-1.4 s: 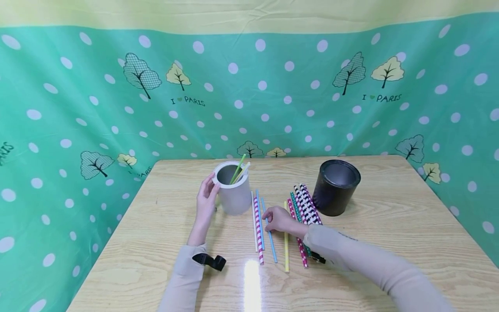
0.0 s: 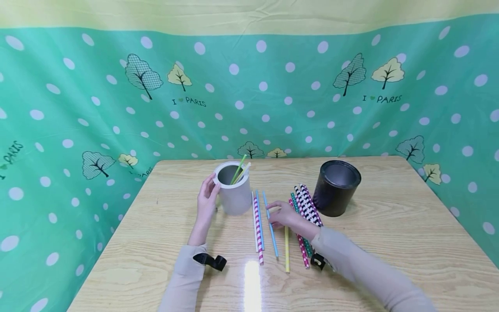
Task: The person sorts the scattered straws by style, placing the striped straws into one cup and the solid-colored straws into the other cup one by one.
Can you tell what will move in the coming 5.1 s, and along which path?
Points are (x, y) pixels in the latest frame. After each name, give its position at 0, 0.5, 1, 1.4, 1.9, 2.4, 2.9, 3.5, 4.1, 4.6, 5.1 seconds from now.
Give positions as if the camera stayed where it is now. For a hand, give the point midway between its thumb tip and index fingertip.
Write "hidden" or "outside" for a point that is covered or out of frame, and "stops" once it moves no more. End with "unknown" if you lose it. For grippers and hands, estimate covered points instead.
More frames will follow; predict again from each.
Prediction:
blue straw: (271, 224) (269, 218) (268, 210) (268, 203) (268, 187) (267, 167) (266, 153) (257, 155) (242, 172) (239, 169) (239, 169)
right hand: (265, 216) (266, 210) (265, 203) (266, 195) (267, 181) (265, 163) (262, 153) (254, 154) (253, 159) (258, 169) (257, 181)

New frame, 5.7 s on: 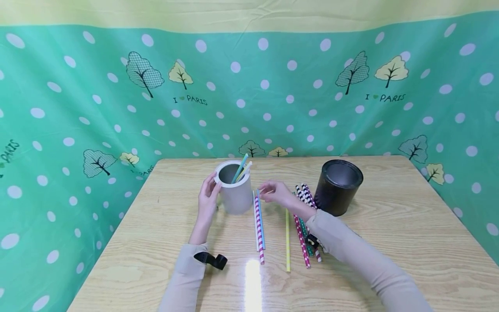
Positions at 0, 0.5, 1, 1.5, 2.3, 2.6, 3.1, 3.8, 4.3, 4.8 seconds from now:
blue straw: (262, 220) (262, 220) (262, 220) (262, 219) (262, 219) (266, 220) (268, 220) (270, 219) (271, 217) (272, 211)
right hand: (257, 194) (257, 204) (257, 212) (257, 215) (258, 218) (259, 218) (261, 218) (263, 217) (263, 212) (265, 206)

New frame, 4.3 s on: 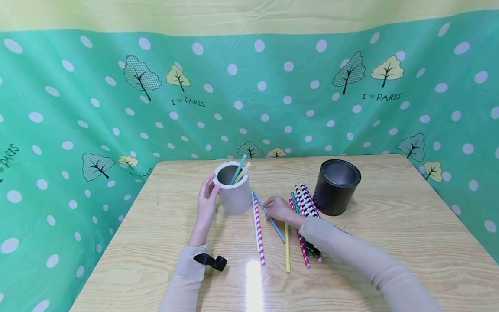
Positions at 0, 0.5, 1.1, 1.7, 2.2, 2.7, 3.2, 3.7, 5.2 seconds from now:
blue straw: (270, 218) (270, 212) (269, 200) (269, 193) (269, 184) (272, 174) (270, 162) (263, 155) (242, 174)
right hand: (262, 213) (264, 206) (265, 196) (265, 188) (266, 182) (269, 172) (270, 163) (260, 154) (252, 173)

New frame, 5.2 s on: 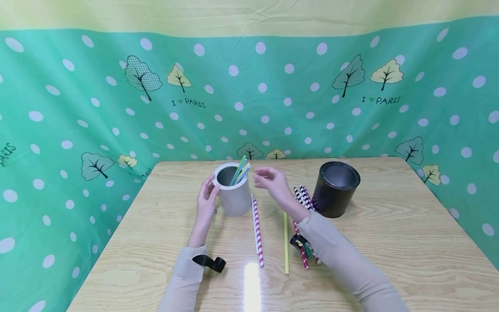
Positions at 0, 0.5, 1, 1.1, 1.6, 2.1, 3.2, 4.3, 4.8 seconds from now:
pink and white striped straw: (258, 231) (258, 231) (258, 231) (258, 231) (258, 231) (258, 231) (262, 234) (276, 239) (276, 239)
right hand: (252, 174) (249, 190) (247, 200) (247, 203) (245, 212) (245, 217) (246, 219) stops

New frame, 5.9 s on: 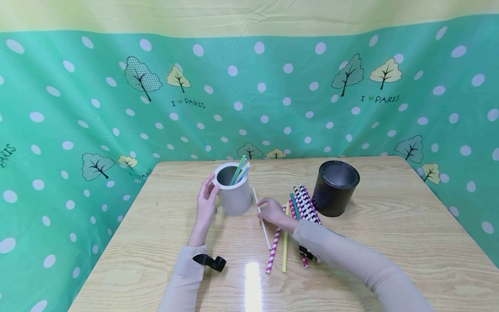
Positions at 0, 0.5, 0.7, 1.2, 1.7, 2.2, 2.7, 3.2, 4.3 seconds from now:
white straw: (261, 218) (262, 212) (263, 206) (263, 197) (263, 185) (263, 171) (259, 158) (252, 158) (241, 173)
right hand: (256, 213) (259, 205) (260, 201) (259, 193) (258, 180) (259, 168) (255, 157) (246, 158) (266, 162)

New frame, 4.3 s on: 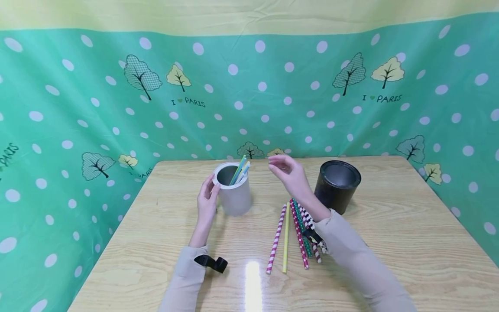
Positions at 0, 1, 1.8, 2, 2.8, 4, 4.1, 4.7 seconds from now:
left hand: (212, 180) (249, 196) (274, 209) (276, 213) (278, 221) stops
right hand: (267, 162) (331, 179) (345, 186) stops

